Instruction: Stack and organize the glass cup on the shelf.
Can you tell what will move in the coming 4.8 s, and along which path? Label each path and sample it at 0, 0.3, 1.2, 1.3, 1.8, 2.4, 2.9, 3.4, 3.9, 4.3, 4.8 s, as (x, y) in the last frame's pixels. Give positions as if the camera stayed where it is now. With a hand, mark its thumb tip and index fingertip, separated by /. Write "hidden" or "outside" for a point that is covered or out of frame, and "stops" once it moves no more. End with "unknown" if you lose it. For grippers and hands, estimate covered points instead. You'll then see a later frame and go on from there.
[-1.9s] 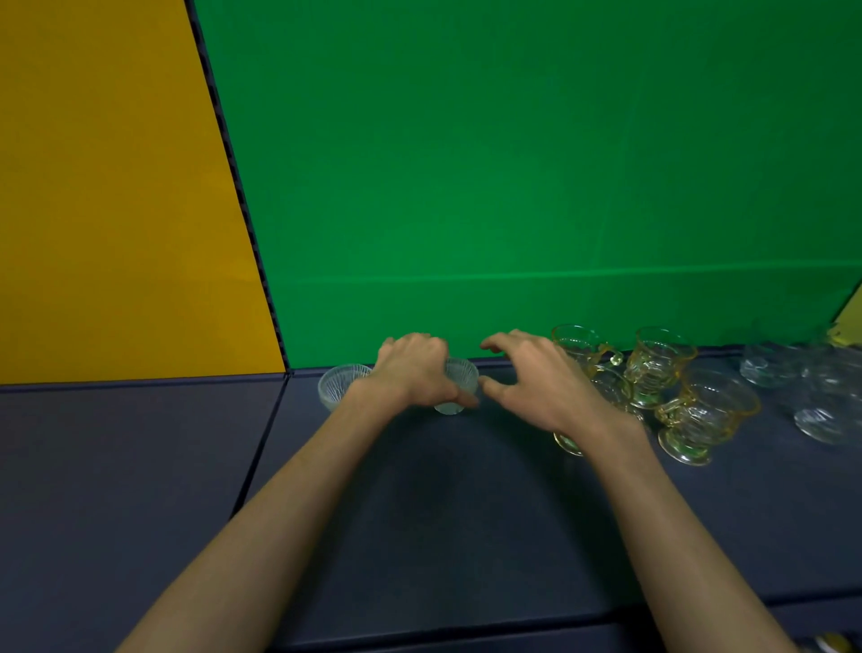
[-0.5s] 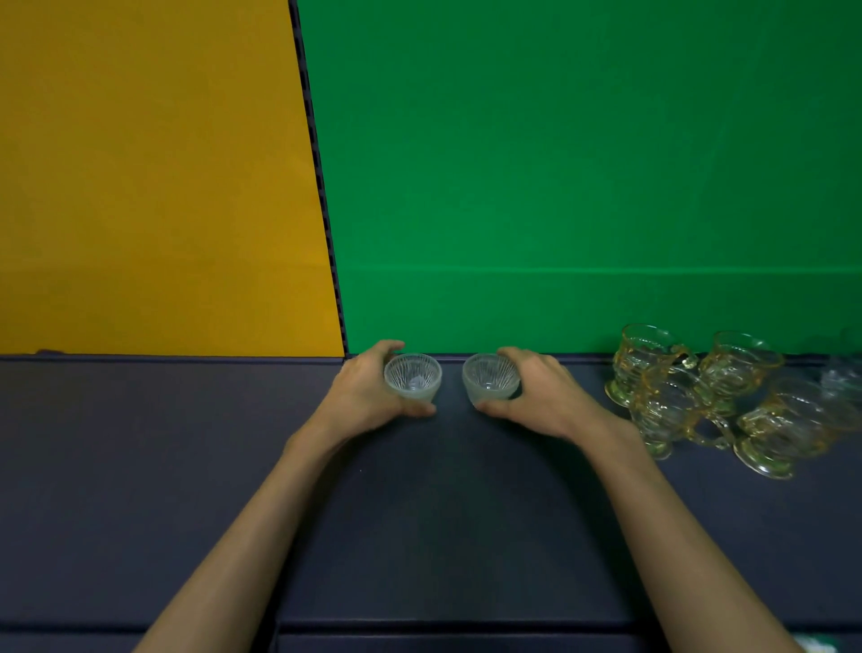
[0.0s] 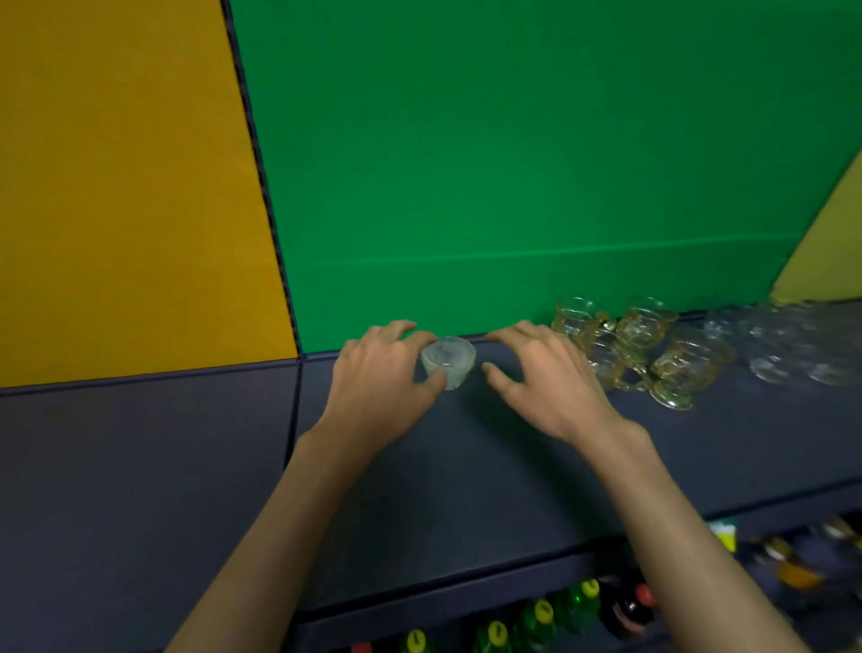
amber footed glass mug: (602, 361) (602, 361) (602, 361) (602, 361) (602, 361) (604, 369) (599, 383) (636, 417) stops
amber footed glass mug: (686, 369) (686, 369) (686, 369) (686, 369) (686, 369) (692, 395) (702, 400) (703, 403) stops
left hand: (444, 364)/(431, 336) (539, 386)/(524, 351) (763, 455)/(712, 415) (744, 429)/(687, 395) (692, 379)/(604, 347) (663, 361)/(589, 345) (667, 385)/(598, 348) (702, 443)/(645, 390) (699, 438)/(648, 382) (609, 349)/(581, 339) (564, 382)/(545, 359)
right hand: (486, 364)/(490, 336) (596, 396)/(595, 361) (842, 474)/(812, 426) (829, 459)/(801, 415) (725, 392)/(737, 341) (712, 414)/(710, 383) (736, 417)/(719, 373) (733, 423)/(729, 386) (740, 425)/(730, 387) (745, 335)/(735, 332) (652, 348)/(646, 313)

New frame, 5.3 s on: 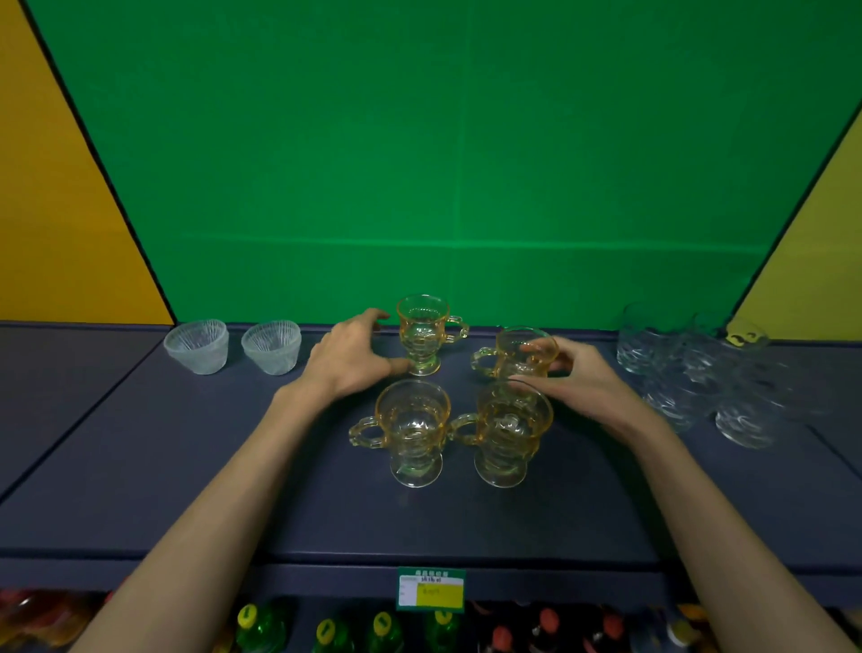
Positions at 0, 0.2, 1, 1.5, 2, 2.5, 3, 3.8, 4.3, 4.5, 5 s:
amber footed glass mug: (422, 334) (424, 332) (414, 342) (416, 362) (419, 366) (422, 366) (419, 372) stops
amber footed glass mug: (523, 361) (523, 364) (511, 362) (506, 364) (506, 368) (506, 368) (502, 377) stops
left hand: (421, 366)/(388, 318) (442, 347)/(405, 306) (439, 331)/(399, 307) (422, 385)/(419, 337) (417, 394)/(418, 349) (419, 398)/(419, 351) (378, 390)/(389, 336) (475, 337)/(459, 295) (711, 387)/(666, 338) (780, 409)/(723, 355) (813, 423)/(756, 362)
right hand: (509, 382)/(517, 352) (508, 386)/(517, 358) (501, 388)/(505, 353) (503, 390)/(503, 355) (504, 400)/(503, 362) (505, 399)/(503, 360) (533, 386)/(526, 340) (510, 335)/(519, 303) (735, 387)/(724, 351) (826, 406)/(803, 362) (851, 424)/(837, 365)

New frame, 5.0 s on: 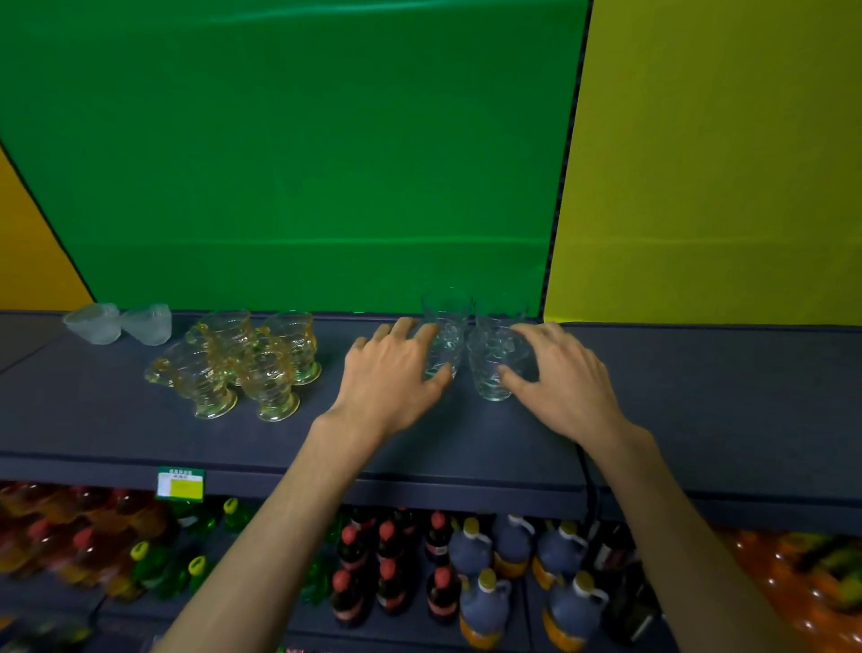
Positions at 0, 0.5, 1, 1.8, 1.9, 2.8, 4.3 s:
clear glass tumbler: (442, 355) (440, 354) (435, 370) (430, 389) stops
clear glass tumbler: (496, 364) (500, 361) (500, 364) (500, 390) stops
clear glass tumbler: (447, 315) (447, 315) (447, 315) (447, 315) (447, 315) (447, 315) (436, 340)
clear glass tumbler: (501, 319) (501, 319) (501, 319) (501, 319) (501, 319) (501, 319) (498, 342)
left hand: (450, 360)/(433, 318) (460, 364)/(410, 309) (455, 380)/(419, 333) (450, 409)/(412, 358) (450, 410)/(411, 359) (416, 343)/(406, 299) (434, 366)/(423, 308)
right hand: (499, 365)/(515, 324) (477, 373)/(524, 322) (473, 372)/(516, 327) (477, 407)/(509, 351) (477, 406)/(508, 349) (528, 304)/(534, 297) (493, 367)/(500, 311)

